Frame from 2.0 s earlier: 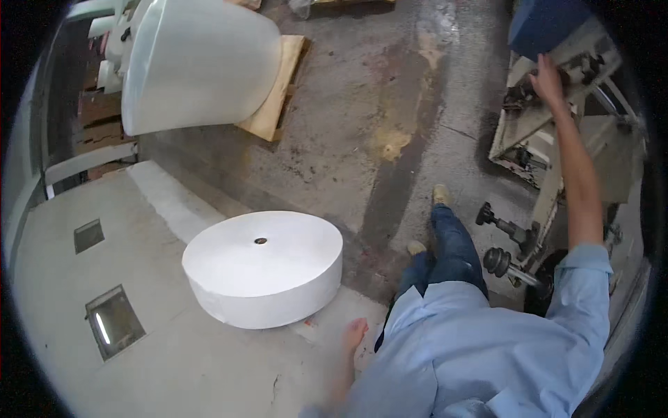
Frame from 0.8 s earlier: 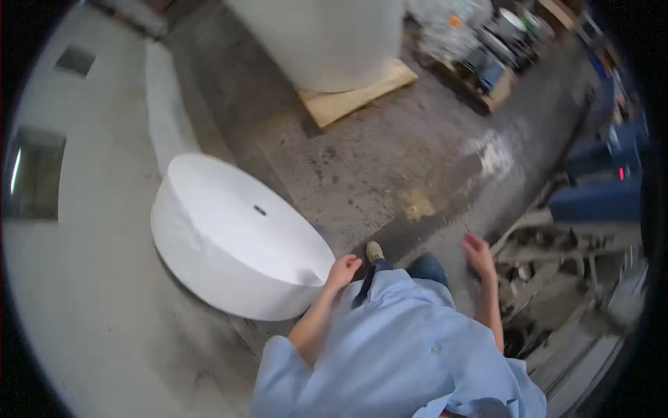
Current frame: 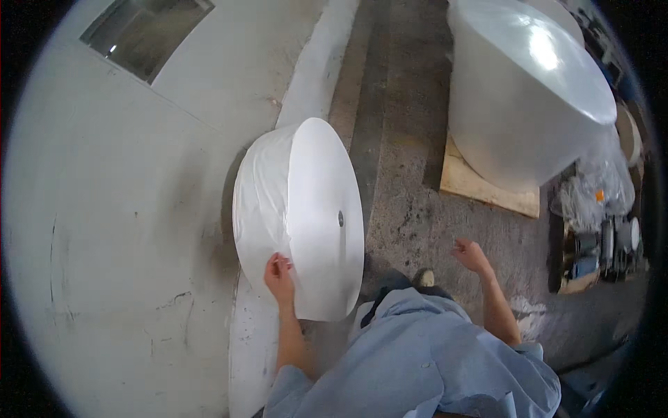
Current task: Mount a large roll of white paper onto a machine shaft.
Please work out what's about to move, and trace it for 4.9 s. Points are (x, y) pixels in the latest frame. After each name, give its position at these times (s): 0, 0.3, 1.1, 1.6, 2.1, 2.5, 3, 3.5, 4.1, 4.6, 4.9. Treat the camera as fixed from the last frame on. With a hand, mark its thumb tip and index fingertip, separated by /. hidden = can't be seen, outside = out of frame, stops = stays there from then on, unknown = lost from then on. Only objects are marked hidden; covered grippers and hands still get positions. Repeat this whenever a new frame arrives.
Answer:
large white paper roll: (299, 219) (301, 224) (308, 225) (315, 230) (314, 244) (301, 266) (313, 305) (342, 344) (320, 376) (309, 394) (312, 408)
left hand: (281, 258)/(280, 253) (254, 265)/(242, 272) (295, 274)/(293, 291) (292, 190)/(293, 210) (293, 237)/(304, 260) (284, 316)/(293, 317) (328, 269)/(332, 274) (332, 348)/(343, 344) (318, 371)/(327, 370) (329, 364)/(330, 352) (324, 393)/(311, 386)
right hand: (455, 253)/(458, 243) (440, 226)/(442, 220) (287, 118)/(284, 118) (271, 151)/(276, 154) (262, 175)/(270, 175) (242, 230)/(238, 226) (241, 274)/(237, 277) (302, 285)/(295, 289) (275, 371)/(274, 366) (265, 393)/(266, 386) outside/(266, 416)

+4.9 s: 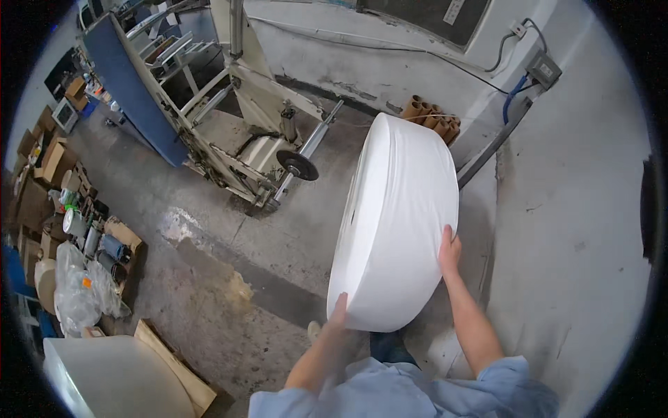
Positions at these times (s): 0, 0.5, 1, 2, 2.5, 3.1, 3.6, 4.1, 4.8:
large white paper roll: (394, 222) (390, 211) (401, 208) (404, 221) (399, 222) (408, 221) stops
left hand: (347, 292)/(369, 295) (374, 269)/(382, 275) (427, 252)/(423, 255) (367, 317)/(367, 322) (325, 329)/(318, 329) (301, 348)/(298, 352) (279, 280)/(278, 286) (272, 220)/(271, 224) (287, 214)/(281, 215)
right hand: (447, 227)/(450, 230) (458, 170)/(456, 176) (466, 161)/(464, 169) (483, 216)/(482, 223) (481, 225)/(483, 225) (430, 224)/(430, 211) (323, 243)/(322, 234) (317, 145)/(324, 147) (324, 136)/(325, 142)

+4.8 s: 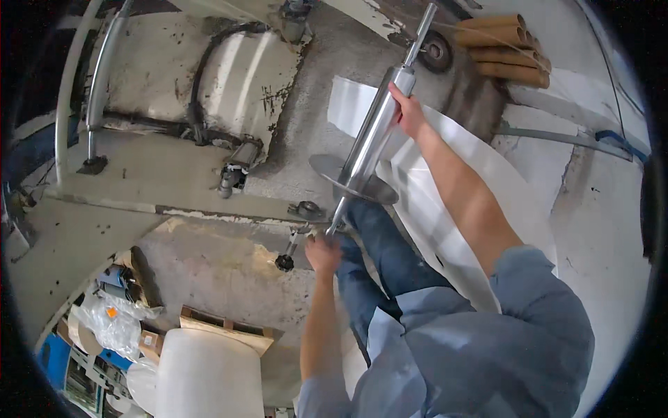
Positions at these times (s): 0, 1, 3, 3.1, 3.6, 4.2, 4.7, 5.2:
large white paper roll: (459, 199) (459, 199) (459, 199) (459, 199) (468, 203) (458, 224) (457, 234) (461, 227)
steel shaft with fixed flange: (369, 141) (386, 169) (383, 295) (381, 274) (393, 268) (385, 271) (372, 285) (393, 271)
left hand: (336, 240)/(324, 237) (334, 282)/(325, 277) (327, 328)/(318, 327) (333, 319)/(324, 317) (345, 316)/(335, 313) (342, 318)/(333, 317) (346, 314)/(339, 314) (366, 291)/(358, 289)
right hand: (392, 86)/(388, 92) (416, 107)/(397, 109) (407, 284)/(407, 282) (417, 309)/(417, 297) (548, 304)/(556, 294) (541, 317)/(551, 300) (533, 324)/(547, 307) (538, 322)/(552, 302)

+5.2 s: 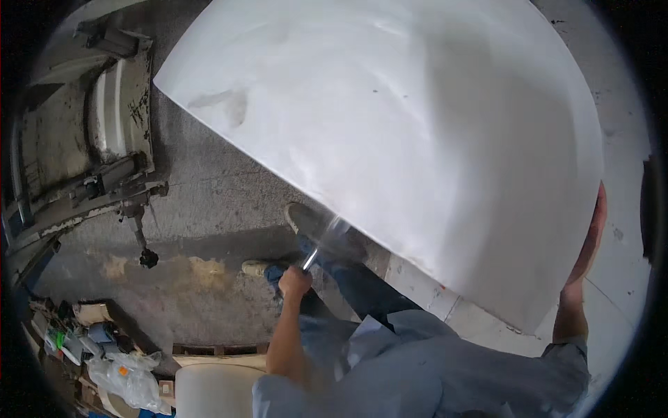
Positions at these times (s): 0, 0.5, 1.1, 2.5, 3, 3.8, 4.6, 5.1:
large white paper roll: (397, 141) (407, 113) (417, 131) (394, 153) (367, 116) (321, 73) (235, 91) (217, 87)
steel shaft with fixed flange: (330, 236) (341, 205) (385, 320) (383, 281) (333, 252) (302, 234) (230, 222) (217, 224)
left hand: (306, 272)/(297, 273) (328, 232)/(320, 234) (519, 304)/(472, 272) (491, 269)/(471, 260) (497, 256)/(477, 242) (515, 220)/(485, 202) (464, 173)/(429, 167) (482, 177)/(410, 184)
right hand: (587, 234)/(595, 181) (594, 192)/(596, 159) (568, 181)/(589, 159) (544, 211)/(546, 178) (559, 171)/(561, 148) unknown

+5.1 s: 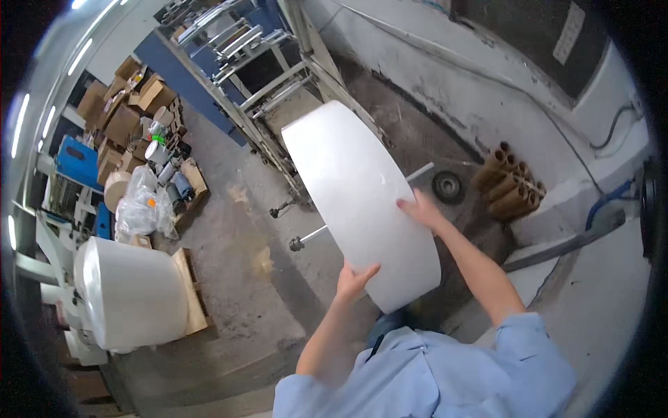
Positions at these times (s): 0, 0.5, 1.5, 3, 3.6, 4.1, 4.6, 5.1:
large white paper roll: (362, 206) (364, 198) (326, 225) stops
steel shaft with fixed flange: (312, 235) (311, 230) (396, 186) stops
black flange disc: (448, 187) (448, 187) (448, 187) (448, 187) (446, 186) (443, 182) (444, 168) (424, 168)
left hand: (376, 266)/(359, 253) (364, 252)/(343, 235) (357, 177)/(323, 172) (350, 161)/(307, 167) (302, 203)/(258, 194) (337, 165)/(310, 177) (367, 151)/(338, 146) (371, 158)/(339, 154)
right hand: (400, 200)/(405, 193) (463, 279)/(469, 283) (489, 258)/(489, 262) (461, 205)/(464, 209) (456, 191)/(457, 197) (448, 190)/(452, 194) (455, 172)/(461, 175) (434, 170)/(442, 171)

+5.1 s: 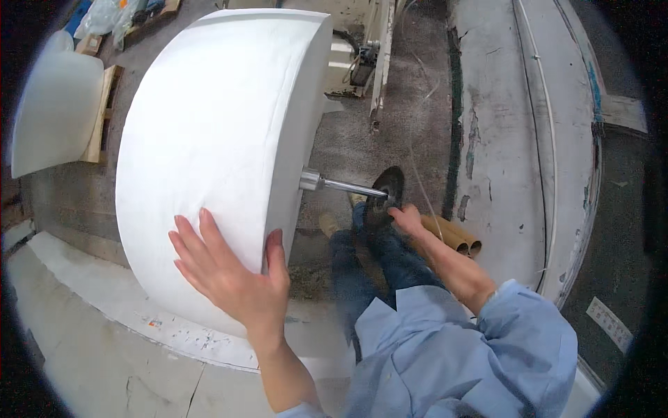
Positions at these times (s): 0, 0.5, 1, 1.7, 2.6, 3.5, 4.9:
steel shaft with fixed flange: (332, 184) (332, 184) (332, 184) (339, 186) (339, 203) (329, 208) (329, 208)
black flange disc: (384, 199) (330, 188) (326, 173) (309, 179) (301, 196) (295, 192) (281, 190)
left hand: (271, 235)/(204, 210) (271, 240)/(205, 212) (274, 235)/(208, 200) (375, 233)/(354, 217) (303, 206)/(308, 210) (296, 196)/(304, 195) (293, 188)/(297, 194)
right hand: (392, 209)/(399, 216) (336, 195)/(347, 200) (322, 187)/(334, 189) (354, 191)/(357, 179) (358, 210)/(358, 202) (332, 206)/(328, 204) (567, 282)/(569, 280)

